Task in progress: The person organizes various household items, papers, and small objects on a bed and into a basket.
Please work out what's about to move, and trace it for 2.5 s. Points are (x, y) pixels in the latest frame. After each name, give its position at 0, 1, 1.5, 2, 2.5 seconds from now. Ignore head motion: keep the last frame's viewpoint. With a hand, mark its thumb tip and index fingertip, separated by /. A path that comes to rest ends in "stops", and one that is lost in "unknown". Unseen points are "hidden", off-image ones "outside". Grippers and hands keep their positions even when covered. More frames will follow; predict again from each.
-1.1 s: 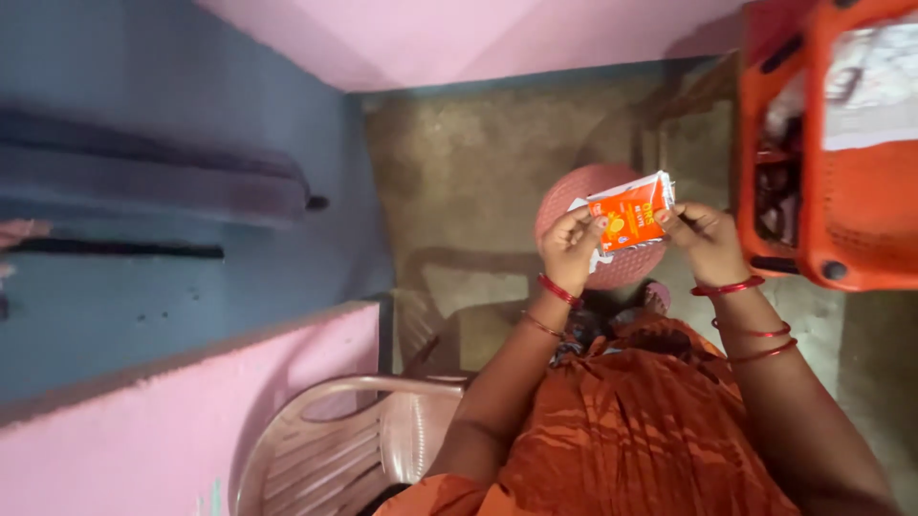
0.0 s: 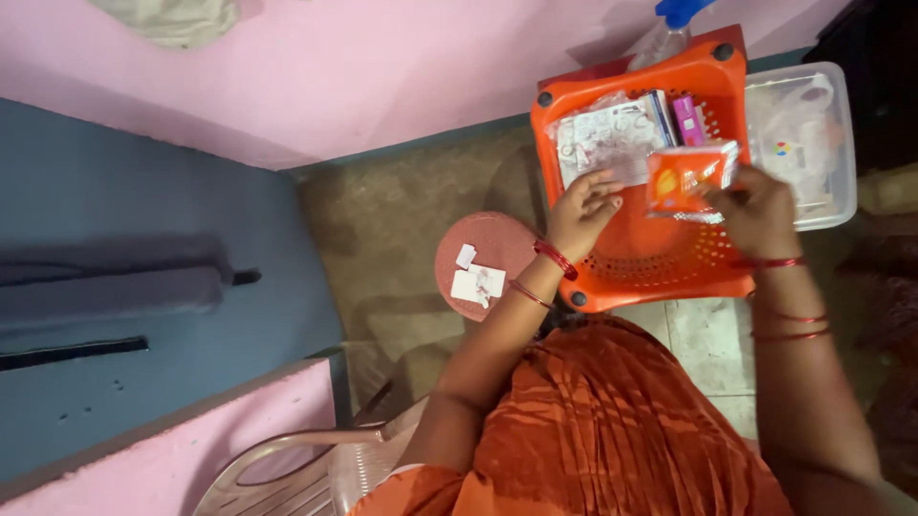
orange sachet: (688, 182) (722, 102) (719, 108) (719, 108) hidden
small yellow and dark packet: hidden (757, 70) (784, 61) (690, 87) hidden
left hand: (613, 201)/(610, 177) (686, 191)/(680, 174) (678, 189)/(672, 172) (677, 188)/(667, 168) (668, 189)/(658, 167)
right hand: (699, 188)/(717, 192) (721, 123)/(743, 95) (764, 103)/(767, 82) (726, 79)/(718, 78) (675, 86)/(680, 85)

